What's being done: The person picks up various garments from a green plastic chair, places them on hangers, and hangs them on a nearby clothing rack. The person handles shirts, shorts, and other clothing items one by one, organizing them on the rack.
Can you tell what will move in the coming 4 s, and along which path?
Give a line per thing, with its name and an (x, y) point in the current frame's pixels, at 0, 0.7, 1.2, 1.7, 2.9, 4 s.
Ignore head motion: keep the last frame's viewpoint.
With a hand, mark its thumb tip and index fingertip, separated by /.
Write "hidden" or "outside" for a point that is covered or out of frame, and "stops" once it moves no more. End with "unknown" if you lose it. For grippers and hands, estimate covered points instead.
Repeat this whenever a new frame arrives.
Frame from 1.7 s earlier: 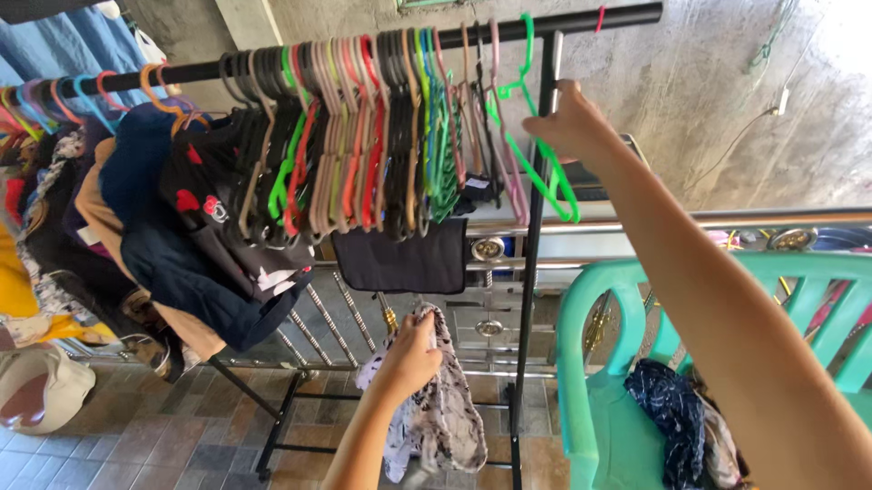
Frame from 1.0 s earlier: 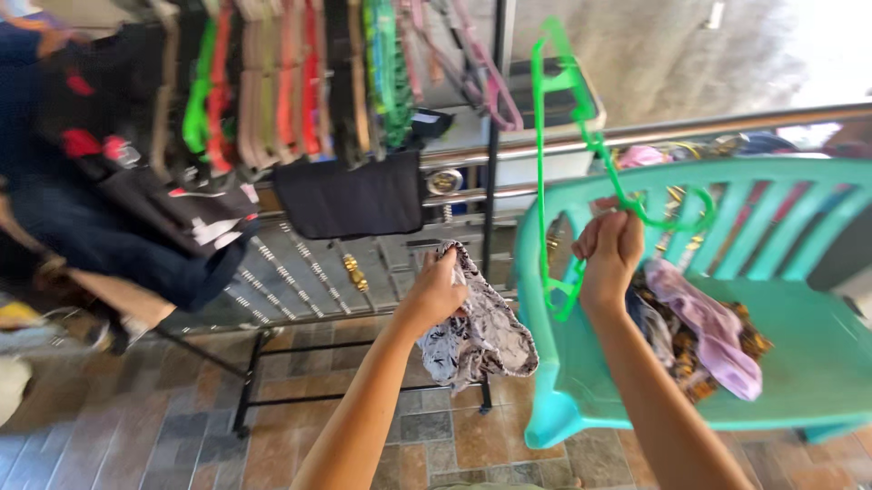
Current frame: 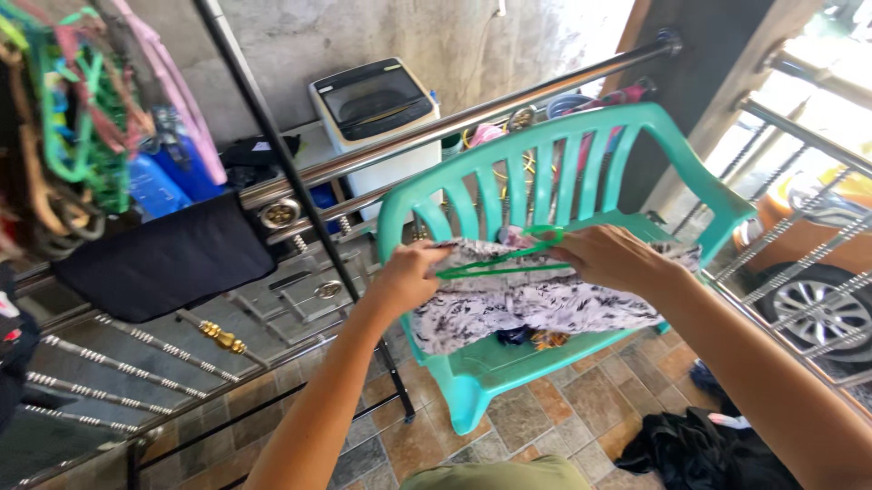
bright green plastic hanger: (501, 260) (627, 206) (583, 237) (384, 257) outside outside
white floral shorts: (525, 299) (599, 266) (579, 278) (416, 347) (47, 423) outside
left hand: (431, 277)/(454, 247) (613, 359)/(632, 341) (536, 271)/(509, 259) (372, 295)/(364, 278) outside outside
right hand: (554, 255)/(547, 245) (648, 190)/(659, 196) (590, 242)/(594, 252) (405, 293)/(380, 258) outside outside

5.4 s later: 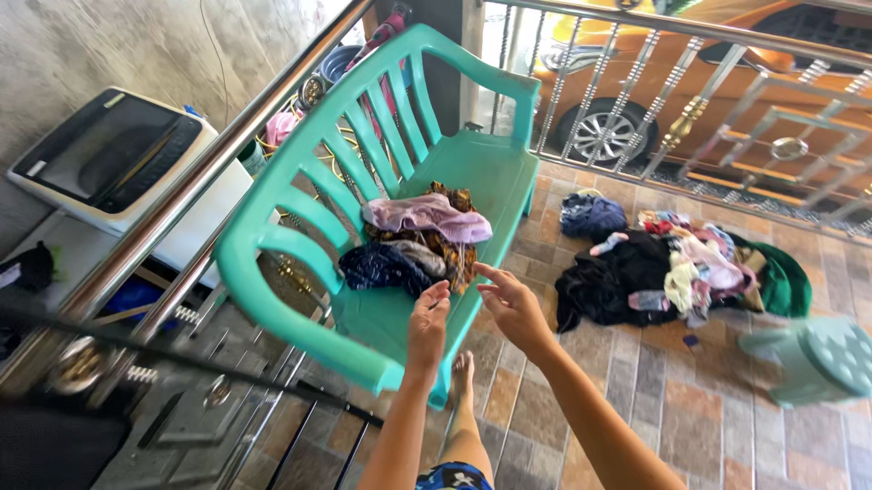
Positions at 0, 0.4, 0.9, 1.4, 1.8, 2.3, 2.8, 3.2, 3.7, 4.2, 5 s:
pink shorts: (429, 216) (429, 216) (420, 237) (425, 152) (435, 164) (387, 158) (368, 107) (365, 162) (381, 185) (384, 253) (260, 418)
left hand: (445, 300)/(447, 282) (427, 252)/(429, 254) (419, 258)/(416, 268) (430, 187)/(422, 176) (376, 178)/(367, 189) (316, 186)/(319, 159) (267, 141)/(270, 122) (288, 196)/(295, 180) (286, 212)/(285, 195) (300, 264)/(248, 249) (187, 357)/(164, 331)
right hand: (485, 294)/(475, 265) (460, 222)/(454, 207) (468, 238)/(458, 227) (435, 192)/(441, 163) (461, 128)/(450, 124) (433, 112)/(424, 94) (452, 56)/(427, 58) (428, 113)/(416, 115) (426, 109)/(398, 109) (395, 177)/(356, 175) outside

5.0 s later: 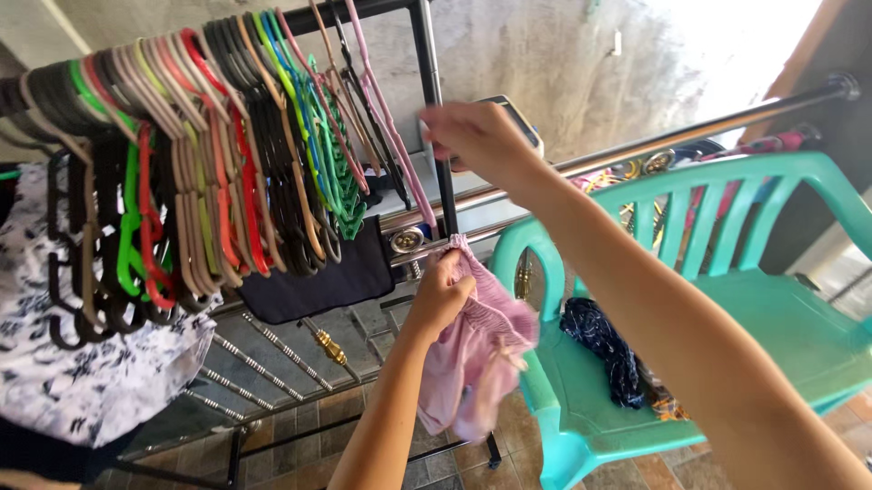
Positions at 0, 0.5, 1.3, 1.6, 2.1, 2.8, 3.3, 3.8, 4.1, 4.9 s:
pink shorts: (474, 347) (471, 340) (460, 329) (462, 338) (540, 371) (736, 389) outside (734, 415) (723, 387) (779, 403)
black plastic hanger: (379, 122) (379, 122) (379, 122) (381, 97) (629, 274) (823, 376) outside outside (803, 352) outside
pink plastic hanger: (395, 129) (395, 129) (411, 93) (427, 103) (434, 146) stops
left hand: (467, 278)/(464, 254) (458, 279)/(461, 264) (450, 268)/(448, 240) (452, 274)/(452, 248) (557, 305)/(554, 292) (660, 316)/(676, 297) (797, 351)/(779, 294) (715, 326)/(718, 308) (665, 317)/(671, 304) (737, 302)/(740, 267)
right hand: (439, 130)/(426, 121) (404, 119)/(405, 117) (390, 103)/(399, 109) (420, 122)/(427, 118) (689, 296)/(638, 313) (837, 383)/(852, 382) outside (863, 386)/(867, 344) outside/(842, 335) (845, 315)/(863, 309)

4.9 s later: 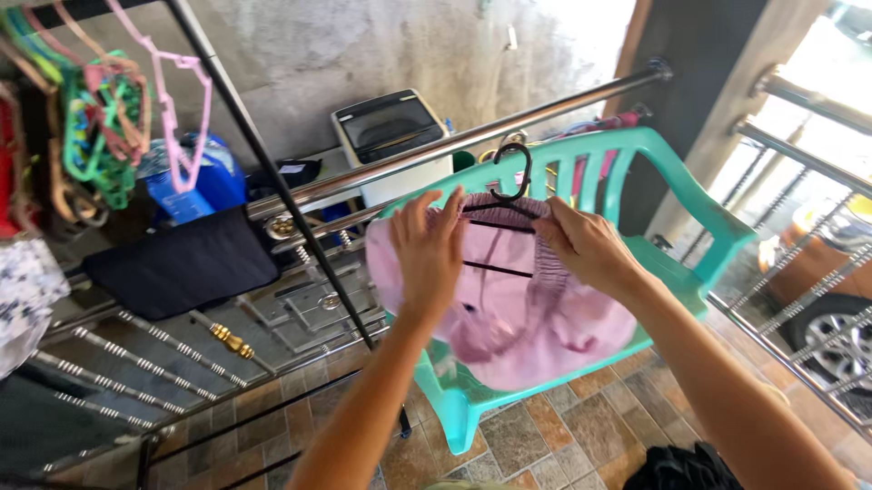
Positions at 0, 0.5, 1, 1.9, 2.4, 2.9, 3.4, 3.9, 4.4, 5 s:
white floral shorts: (25, 293) (25, 293) (25, 293) (25, 293) outside outside outside hidden hidden hidden
pink shorts: (504, 299) (466, 318) (282, 369) (28, 367) outside outside outside outside hidden hidden
black plastic hanger: (499, 225) (426, 257) (183, 284) outside outside outside hidden hidden hidden hidden
navy patterned shorts: (473, 290) (473, 290) (473, 290) (473, 290) (473, 290) (473, 290) (473, 290) (473, 290) (473, 290) (471, 312)
left hand: (468, 227)/(460, 198) (429, 337)/(428, 319) (222, 310)/(247, 294) outside outside outside (2, 406)/outside (361, 374)/(369, 341) (449, 301)/(455, 289) (467, 290)/(467, 281)
right hand: (533, 226)/(549, 221) (465, 268)/(460, 254) (272, 352)/(236, 297) outside outside outside (13, 409)/outside (407, 377)/(423, 338) (515, 342)/(530, 313) (514, 279)/(515, 270)

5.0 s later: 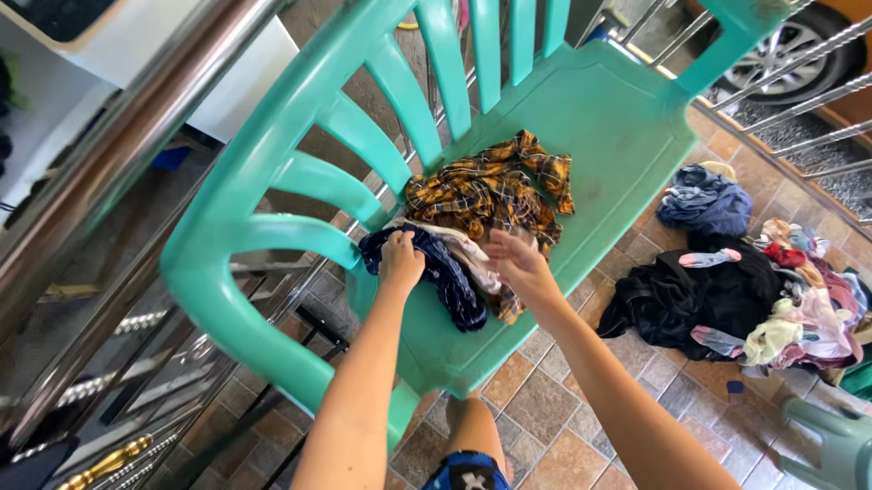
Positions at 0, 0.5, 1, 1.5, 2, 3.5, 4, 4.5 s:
navy patterned shorts: (433, 272) (457, 292) (424, 314) (504, 322) (610, 261) (465, 182) (538, 259) (504, 266)
left hand: (417, 250)/(411, 231) (426, 279)/(422, 261) (390, 319)/(401, 307) (381, 286)/(380, 270) (593, 281)/(526, 192) (273, 237)/(294, 117) (545, 262)/(503, 192) (435, 90)/(471, 82)
right hand: (500, 263)/(494, 234) (500, 296)/(493, 270) (446, 339)/(436, 288) (522, 272)/(500, 207) (578, 218)/(517, 157) (751, 67)/outside (516, 163)/(417, 114) (533, 182)/(572, 22)

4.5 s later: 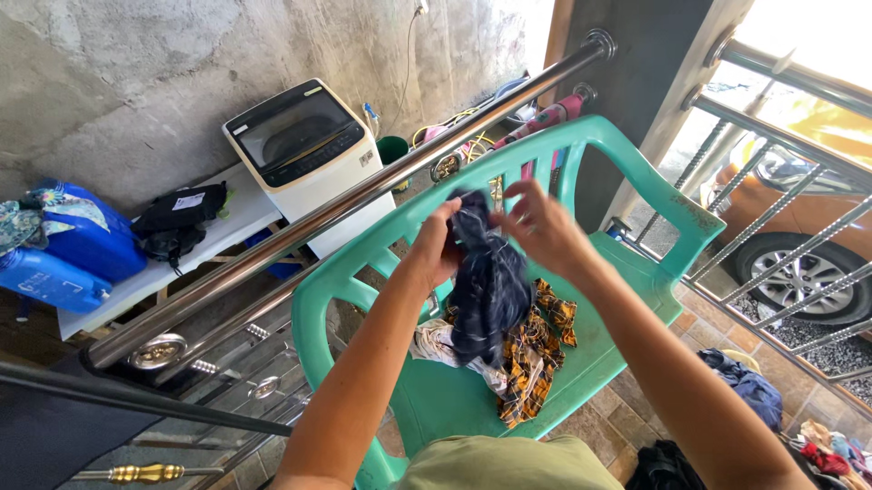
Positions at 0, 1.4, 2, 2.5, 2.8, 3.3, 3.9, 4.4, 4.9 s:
navy patterned shorts: (484, 283) (435, 275) (437, 346) (421, 259) (499, 298) (378, 375) outside outside outside
pink plastic hanger: hidden hidden outside outside outside outside outside outside (257, 421)
left hand: (463, 209)/(479, 210) (328, 345)/(331, 330) (385, 240)/(413, 249) (308, 348)/(296, 369) (441, 297)/(430, 281) (221, 481)/(249, 437) outside outside outside
right hand: (485, 224)/(500, 187) (562, 272)/(540, 272) (406, 274)/(396, 232) (462, 135)/(437, 155) (383, 249)/(370, 276) (466, 217)/(429, 228) (228, 290)/(180, 294) (25, 250)/(73, 247) (314, 423)/(312, 422)

